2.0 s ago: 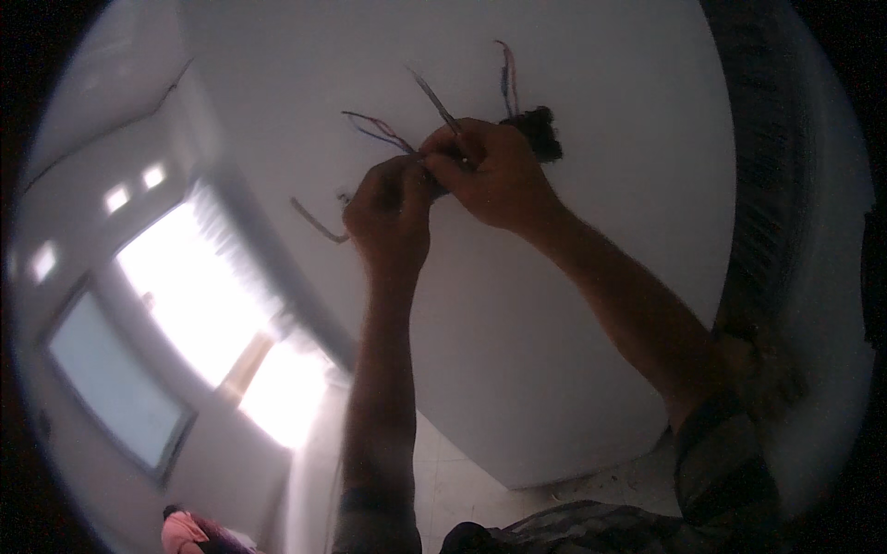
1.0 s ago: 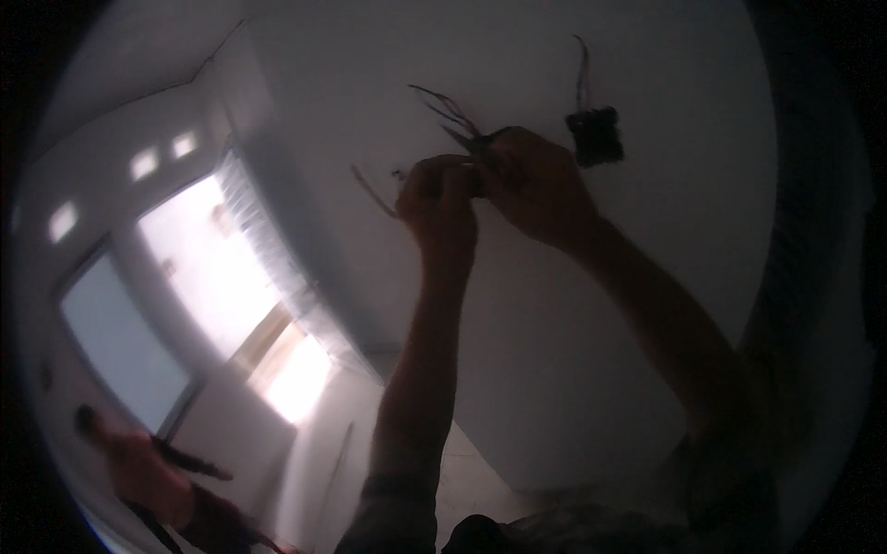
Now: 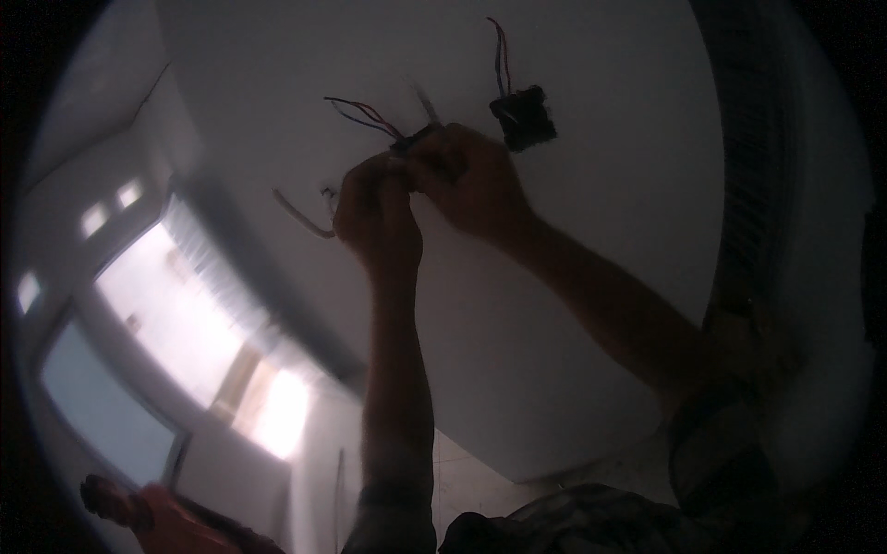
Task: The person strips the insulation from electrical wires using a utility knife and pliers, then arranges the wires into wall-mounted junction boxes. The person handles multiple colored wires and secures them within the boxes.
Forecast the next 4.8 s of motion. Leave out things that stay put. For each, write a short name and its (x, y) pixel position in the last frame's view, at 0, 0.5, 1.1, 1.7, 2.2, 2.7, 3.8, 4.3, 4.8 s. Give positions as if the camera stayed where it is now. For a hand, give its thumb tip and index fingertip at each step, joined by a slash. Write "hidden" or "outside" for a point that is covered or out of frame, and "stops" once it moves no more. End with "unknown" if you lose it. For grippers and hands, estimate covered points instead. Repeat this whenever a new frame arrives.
utility knife: (435, 123) (454, 96) (477, 63) (472, 105) (470, 86) (462, 30) (461, 88) (545, 135) (514, 182)
black wire: hidden hidden (448, 177) (438, 179) (429, 180) (433, 199) (423, 209) (423, 209) (429, 204)
single blue wire: hidden hidden hidden hidden hidden (430, 90) (409, 125) (373, 150) (385, 108)
left hand: (390, 170)/(398, 161) (400, 181)/(416, 172) (441, 196)/(437, 196) (426, 156)/(419, 149) (418, 198)/(411, 202) (444, 245)/(430, 238) (401, 142)/(396, 133) (344, 143)/(352, 141) (431, 163)/(425, 178)
right hand: (409, 166)/(418, 155) (423, 180)/(434, 161) (438, 105)/(446, 113) (437, 146)/(443, 155) (438, 110)/(448, 119) (427, 45)/(440, 63) (410, 136)/(420, 128) (489, 145)/(492, 151) (458, 198)/(461, 203)

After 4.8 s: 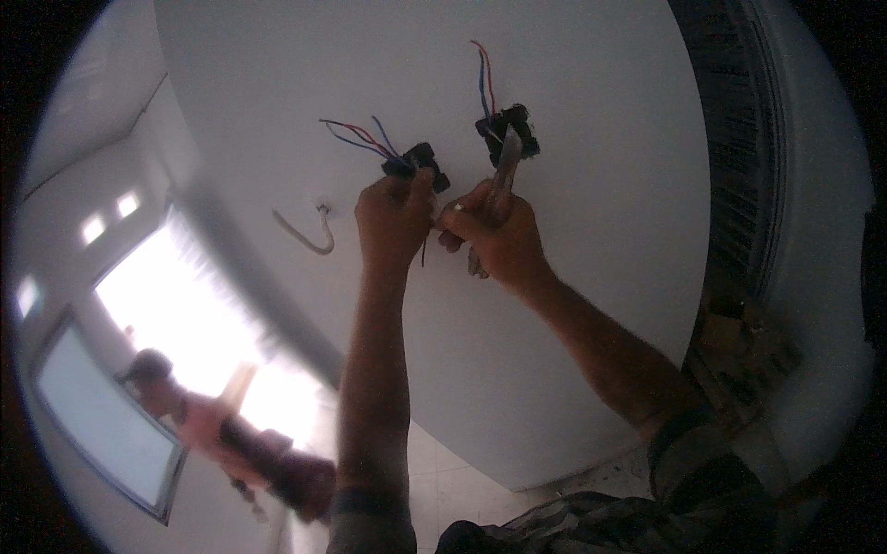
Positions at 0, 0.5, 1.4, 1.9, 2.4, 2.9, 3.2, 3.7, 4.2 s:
utility knife: (499, 194) (515, 228) (603, 336) (613, 353) (608, 351) (609, 356) (608, 362) (597, 368) (595, 393)
left hand: (426, 177)/(421, 191) (443, 210)/(433, 212) (414, 178)/(404, 183) (407, 169)/(393, 181) (407, 166)/(395, 176) (410, 169)/(395, 171) (405, 162)/(397, 176) (397, 194)/(391, 180) (395, 190)/(394, 175)
right hand: (450, 210)/(453, 214) (456, 255)/(464, 263) (582, 344)/(579, 358) (594, 361)/(591, 374) (589, 360)/(588, 367) (591, 366)/(590, 373) (591, 368)/(589, 378) (579, 376)/(578, 383) (578, 398)/(576, 405)

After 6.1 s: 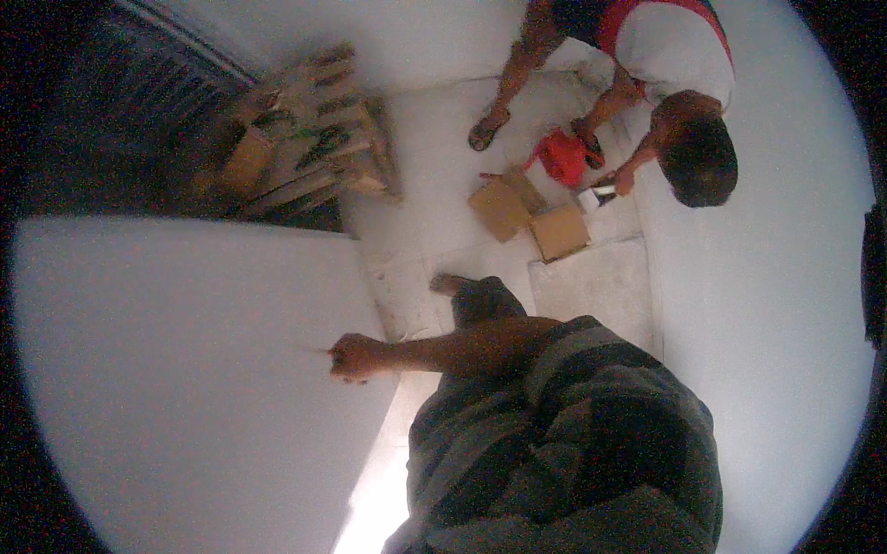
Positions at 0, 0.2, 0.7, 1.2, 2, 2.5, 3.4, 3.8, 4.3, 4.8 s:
utility knife: (333, 353) (338, 343) (354, 316) (386, 312) (361, 312) (349, 306) (342, 311) (341, 313) (344, 313) (343, 320)
right hand: (339, 372)/(345, 368) (364, 367)/(362, 358) (347, 332)/(354, 331) (379, 331)/(387, 330) (360, 330)/(367, 329) (351, 325)/(357, 321) (343, 328)/(353, 326) (340, 330)/(346, 328) (341, 335)/(348, 330) (339, 337)/(348, 336)

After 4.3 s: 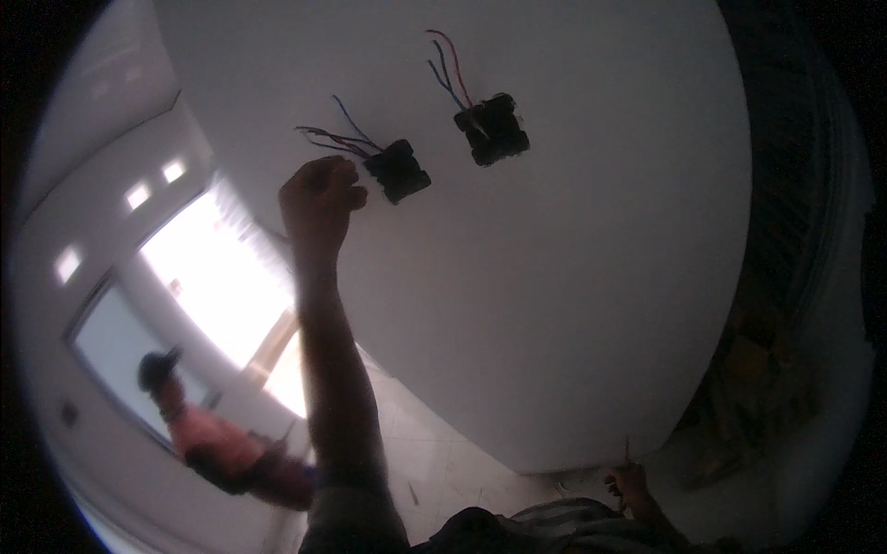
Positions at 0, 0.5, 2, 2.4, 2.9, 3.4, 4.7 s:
utility knife: (626, 471) (623, 471) (622, 485) (615, 508) (606, 534) (572, 517) hidden
black wire: (335, 137) (335, 137) (356, 121) hidden hidden hidden hidden
bundle of red, blue and black wires: (333, 144) (349, 149) (376, 120) (333, 163) stops
left hand: (351, 160)/(348, 158) (393, 166)/(368, 151) (388, 158)/(373, 146) (504, 410)/(505, 399) outside (456, 539)/(454, 537) (494, 499)/(494, 498)
right hand: (610, 468)/(610, 473) (609, 468)/(607, 474) (608, 491)/(609, 495) (604, 517)/(608, 515) (588, 539)/(597, 539) (560, 518)/(565, 519) (555, 538)/(558, 542)

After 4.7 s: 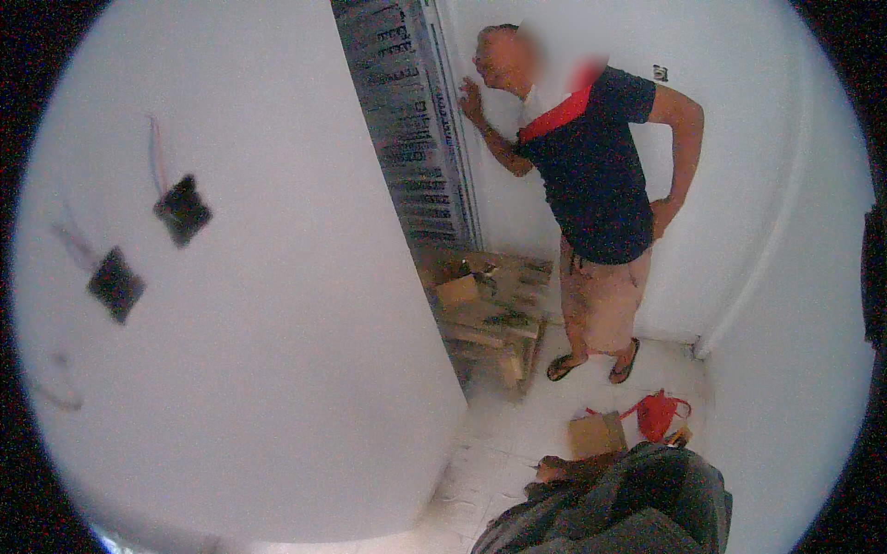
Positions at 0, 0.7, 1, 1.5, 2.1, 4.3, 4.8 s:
utility knife: hidden (574, 480) (560, 474) (571, 465) (570, 458) (547, 401) hidden
thick white cable: (65, 404) (65, 404) (65, 404) (76, 407) (98, 440) hidden hidden
left hand: (463, 522)/(462, 523) outside (139, 537)/(153, 513) (76, 444)/(70, 424) (88, 466)/(89, 439) unknown
right hand: (533, 475)/(538, 474) (570, 488)/(573, 483) (567, 487)/(569, 481) (568, 479)/(568, 473) (572, 474)/(573, 468) (541, 401)/(546, 409) (518, 346)/(519, 340)

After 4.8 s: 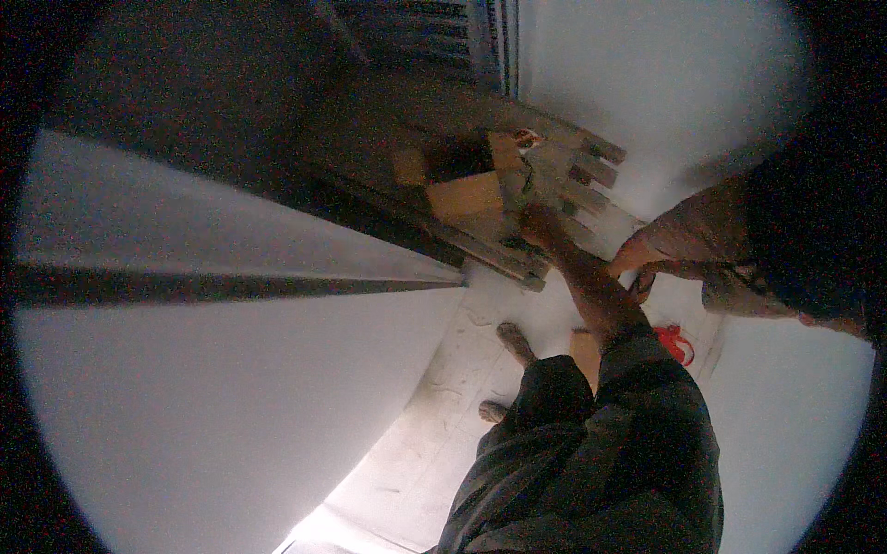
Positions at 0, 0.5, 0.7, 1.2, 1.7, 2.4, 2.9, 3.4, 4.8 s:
blue-handled pliers: hidden hidden hidden hidden (525, 190) (515, 375) (487, 461) (412, 455) outside
thick white cable: hidden hidden hidden hidden hidden (166, 532) outside outside outside
right hand: (520, 219)/(522, 207) (525, 216)/(527, 202) (500, 181)/(499, 166) (514, 188)/(512, 177) (534, 175)/(531, 163) (518, 356)/(512, 357) (490, 456)/(487, 451) (414, 457)/(417, 453) outside

